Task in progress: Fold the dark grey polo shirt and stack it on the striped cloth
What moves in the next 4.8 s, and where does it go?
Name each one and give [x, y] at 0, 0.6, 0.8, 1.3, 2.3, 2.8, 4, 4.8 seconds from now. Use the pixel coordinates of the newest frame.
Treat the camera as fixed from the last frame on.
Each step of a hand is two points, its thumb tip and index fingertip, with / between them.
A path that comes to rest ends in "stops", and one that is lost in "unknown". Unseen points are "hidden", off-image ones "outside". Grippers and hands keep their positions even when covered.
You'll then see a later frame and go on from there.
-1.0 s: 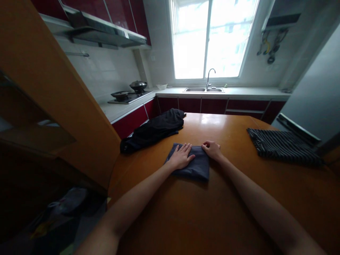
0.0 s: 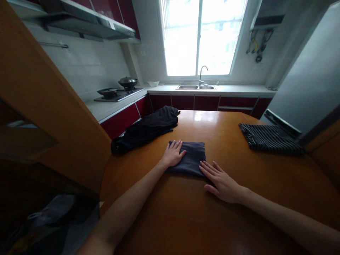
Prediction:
folded dark grey polo shirt: [189, 159] [189, 159] [189, 159] [189, 159] [184, 157] [203, 150] [216, 165] [216, 165]
right hand: [206, 184]/[198, 166] [198, 147]/[195, 142] [207, 141]/[203, 137] [195, 152]/[189, 146] [205, 146]/[201, 146] [228, 155]/[225, 153] [216, 192]/[216, 194] [231, 155]/[239, 155]

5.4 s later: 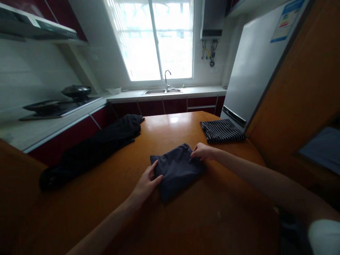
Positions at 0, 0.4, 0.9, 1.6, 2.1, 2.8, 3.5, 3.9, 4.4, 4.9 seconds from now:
folded dark grey polo shirt: [177, 169] [176, 171] [176, 168] [232, 113] [227, 123] [225, 127] stops
left hand: [164, 175]/[158, 161] [165, 178]/[157, 163] [166, 176]/[157, 159] [212, 119]/[207, 109] [212, 129]/[208, 120] [216, 131]/[206, 122] [221, 130]/[216, 125] [220, 128]/[213, 122] [219, 133]/[219, 127] [213, 151]/[214, 144]
right hand: [189, 159]/[193, 157] [188, 159]/[191, 157] [187, 155]/[186, 155] [238, 109]/[236, 109] [231, 121]/[230, 119] [228, 120]/[230, 121] [221, 123]/[222, 120] [226, 121]/[229, 119] [224, 122]/[225, 117] [236, 131]/[240, 128]

